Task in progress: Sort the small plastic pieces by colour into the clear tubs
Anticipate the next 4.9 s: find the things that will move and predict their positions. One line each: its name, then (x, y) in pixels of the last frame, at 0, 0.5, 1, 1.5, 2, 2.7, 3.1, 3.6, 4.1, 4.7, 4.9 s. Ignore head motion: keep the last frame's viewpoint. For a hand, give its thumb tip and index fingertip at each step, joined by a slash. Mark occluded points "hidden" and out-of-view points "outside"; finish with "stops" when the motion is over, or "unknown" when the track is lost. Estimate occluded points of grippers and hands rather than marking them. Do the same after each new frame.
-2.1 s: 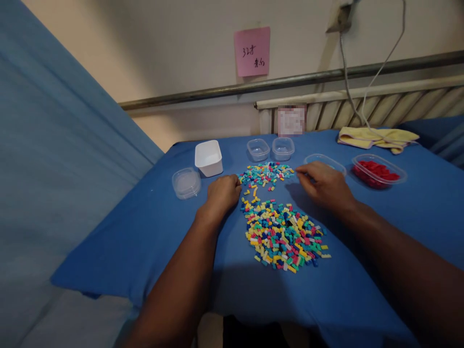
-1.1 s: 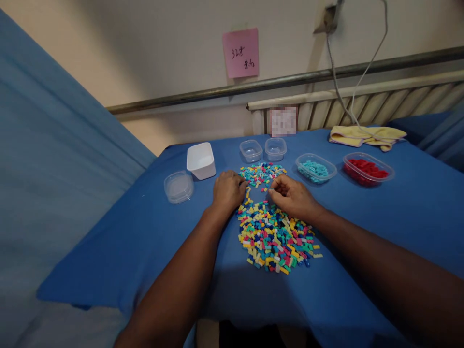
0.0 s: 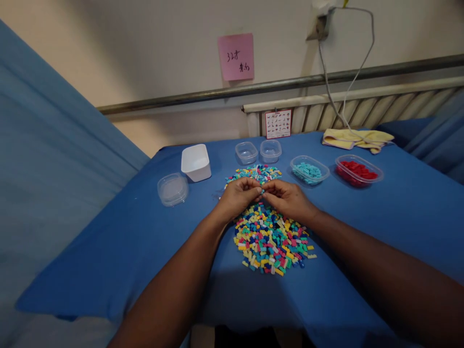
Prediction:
left hand: (264, 190)/(259, 188) (245, 179)/(246, 178) (247, 184)/(251, 182) (242, 187)/(245, 186) (247, 192)/(247, 193) (252, 192)/(253, 186) (263, 190)/(259, 185) (213, 167)/(219, 169) unknown
right hand: (263, 196)/(260, 193) (274, 185)/(273, 182) (287, 178)/(281, 172) (263, 192)/(245, 184) (266, 193)/(249, 188) (262, 194)/(255, 185) (262, 193)/(258, 191) (311, 161)/(311, 157) (274, 187)/(267, 178) (261, 187)/(258, 173) (254, 190)/(248, 177)

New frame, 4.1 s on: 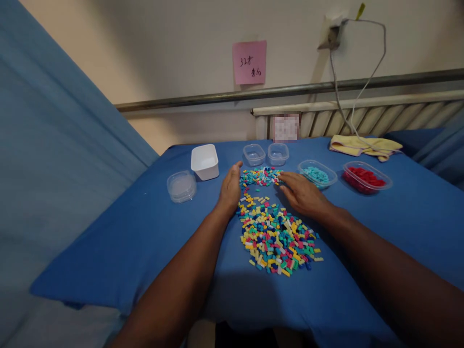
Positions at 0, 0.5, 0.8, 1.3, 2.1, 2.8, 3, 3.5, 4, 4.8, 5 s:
right hand: (282, 188)/(275, 179) (268, 187)/(266, 174) (261, 190)/(256, 177) (266, 210)/(255, 195) (288, 215)/(274, 205) (295, 195)/(295, 203) (294, 195)/(293, 203) (294, 195)/(292, 201) (294, 193)/(293, 200) (293, 193)/(290, 194) (293, 193)/(291, 188)

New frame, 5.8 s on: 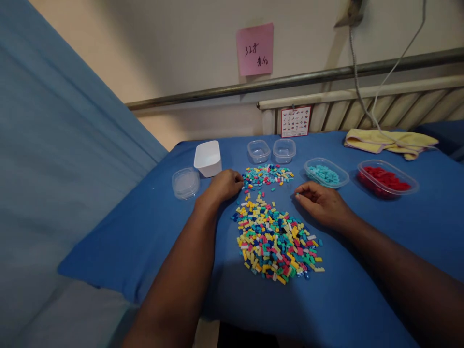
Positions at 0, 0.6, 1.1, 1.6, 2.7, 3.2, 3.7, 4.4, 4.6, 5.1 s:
left hand: (241, 184)/(243, 185) (288, 201)/(284, 197) (265, 185)/(269, 183) (236, 164)/(237, 165) (238, 166)/(239, 167) stops
right hand: (297, 198)/(296, 195) (287, 209)/(283, 200) (294, 203)/(292, 199) (333, 170)/(332, 163) (285, 182)/(284, 180) (286, 185)/(280, 182) (313, 166)/(310, 162) (273, 182)/(269, 181) stops

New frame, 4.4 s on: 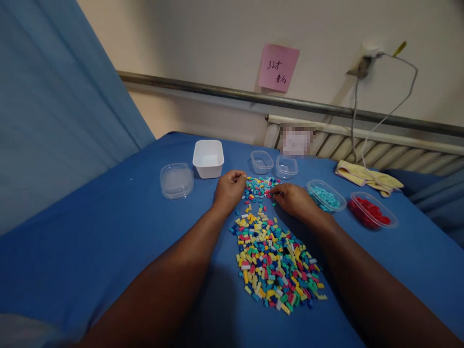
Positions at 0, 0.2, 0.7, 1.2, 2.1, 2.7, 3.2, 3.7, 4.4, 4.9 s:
right hand: (275, 196)/(270, 194) (275, 197)/(270, 196) (280, 196)/(275, 194) (327, 185)/(321, 183) (295, 195)/(284, 192) (290, 197)/(289, 202) (290, 197)/(289, 202) (320, 182)/(316, 185) (276, 197)/(262, 190) (278, 196)/(267, 193)

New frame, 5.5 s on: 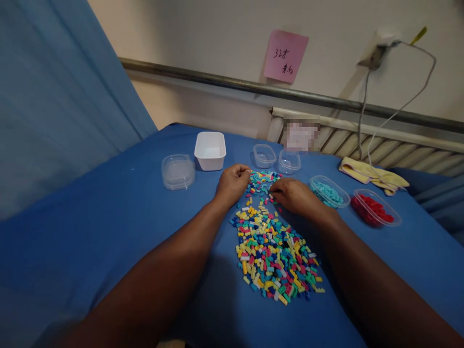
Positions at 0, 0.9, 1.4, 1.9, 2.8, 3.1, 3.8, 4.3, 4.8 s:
left hand: (249, 171)/(251, 173) (249, 171)/(250, 172) (250, 171)/(250, 173) (249, 172)/(251, 174) (257, 180)/(261, 177) (262, 186)/(268, 186) (252, 177)/(257, 174) (250, 179)/(255, 178) (257, 193)/(261, 187)
right hand: (274, 194)/(270, 195) (321, 171)/(316, 172) (311, 171)/(304, 169) (269, 194)/(265, 192) (329, 178)/(324, 176) (329, 185)/(324, 185) (272, 190)/(260, 185) (284, 184)/(276, 182) (325, 177)/(317, 172)

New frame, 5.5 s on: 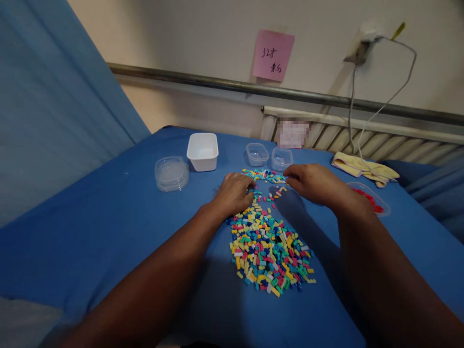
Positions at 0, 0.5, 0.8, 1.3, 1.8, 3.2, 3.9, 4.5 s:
small pile of multicoloured plastic pieces: (265, 178) (265, 178) (265, 178) (265, 178) (265, 178) (249, 181) (256, 183) (270, 182)
left hand: (251, 193)/(256, 188) (260, 180)/(258, 175) (246, 169)/(245, 170) (239, 185)/(246, 184) (240, 186)/(244, 185) (232, 174)/(237, 170) (232, 176)/(238, 171) (265, 185)/(260, 185)
right hand: (288, 180)/(283, 179) (262, 185)/(254, 181) (278, 177)/(276, 175) (322, 176)/(320, 175) (275, 184)/(268, 176) (252, 192)/(255, 175) (258, 211)/(262, 189) (295, 198)/(291, 187)

